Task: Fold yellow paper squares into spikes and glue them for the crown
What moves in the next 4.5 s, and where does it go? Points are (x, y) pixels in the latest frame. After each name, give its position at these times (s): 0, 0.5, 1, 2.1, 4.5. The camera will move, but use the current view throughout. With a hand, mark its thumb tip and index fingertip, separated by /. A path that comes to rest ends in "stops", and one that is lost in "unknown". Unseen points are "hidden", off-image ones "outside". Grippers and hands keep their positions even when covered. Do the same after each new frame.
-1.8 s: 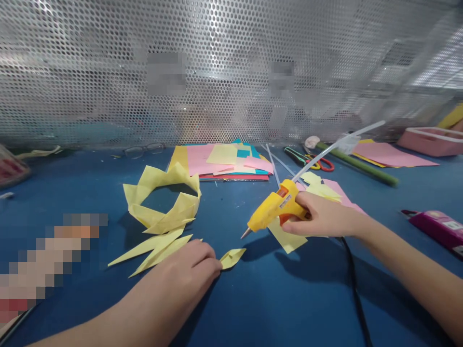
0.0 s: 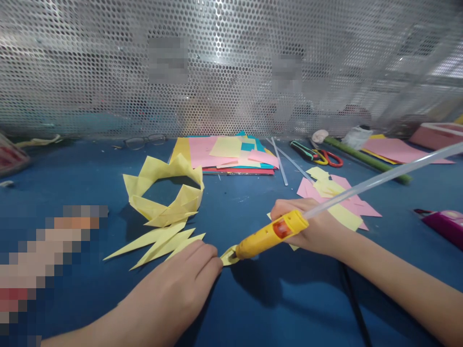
yellow hot glue gun: (273, 234) (271, 238) (275, 239) (283, 247) (357, 189)
left hand: (197, 265)/(218, 271) (214, 273)/(225, 262) (193, 268)/(216, 274) (189, 270)/(213, 270) (207, 264)/(221, 272)

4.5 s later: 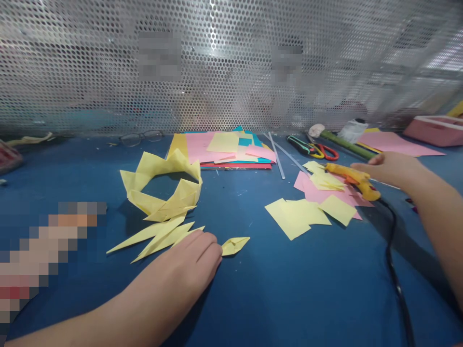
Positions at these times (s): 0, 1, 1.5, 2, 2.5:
small yellow paper spike: (230, 247) (234, 257) stops
left hand: (207, 254)/(220, 261) (205, 271)/(218, 275) (213, 258)/(220, 269) (191, 263)/(215, 275) (215, 276)/(225, 280)

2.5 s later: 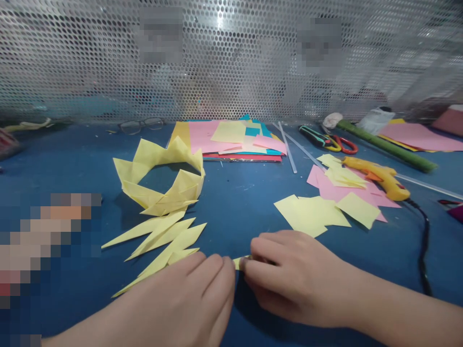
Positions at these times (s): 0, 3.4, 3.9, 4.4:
right hand: (254, 275)/(250, 281) (254, 279)/(239, 270) (255, 284)/(242, 274) (268, 273)/(244, 264)

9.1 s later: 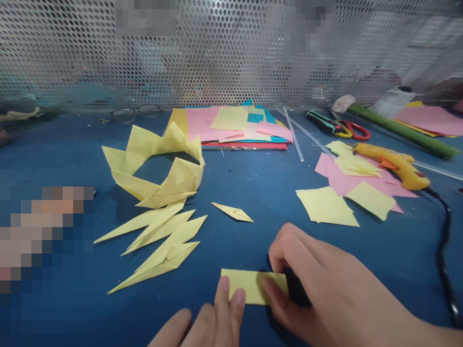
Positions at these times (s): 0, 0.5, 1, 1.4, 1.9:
yellow paper square: (254, 287) (255, 288) (254, 292) outside outside
right hand: (276, 272)/(282, 283) (263, 273)/(257, 269) (304, 303)/(251, 289) outside/(233, 277) outside/(235, 312)

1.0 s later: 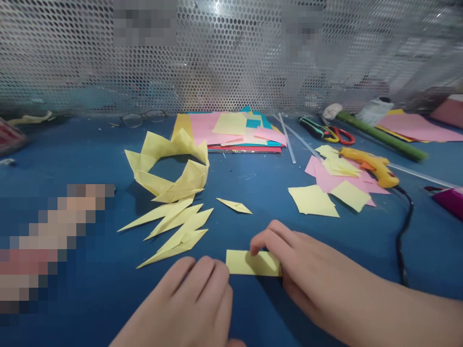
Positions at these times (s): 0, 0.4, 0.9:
yellow paper square: (254, 263) (225, 307) (217, 299)
right hand: (291, 270)/(251, 261) (247, 300)/(239, 248) (242, 334)/(240, 273)

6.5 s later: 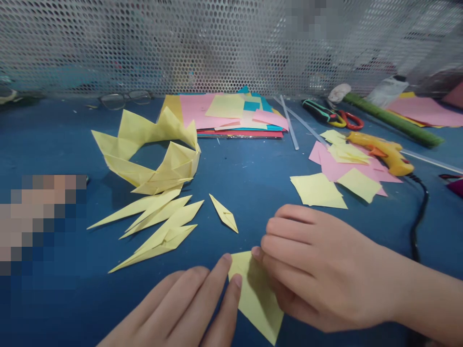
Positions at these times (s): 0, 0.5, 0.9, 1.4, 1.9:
yellow paper square: (257, 291) (256, 294) (254, 250) (246, 232) (250, 236)
right hand: (263, 272)/(271, 275) (249, 336)/(258, 286) (266, 244)/(256, 268) (257, 249)/(254, 251) (259, 267)/(252, 262)

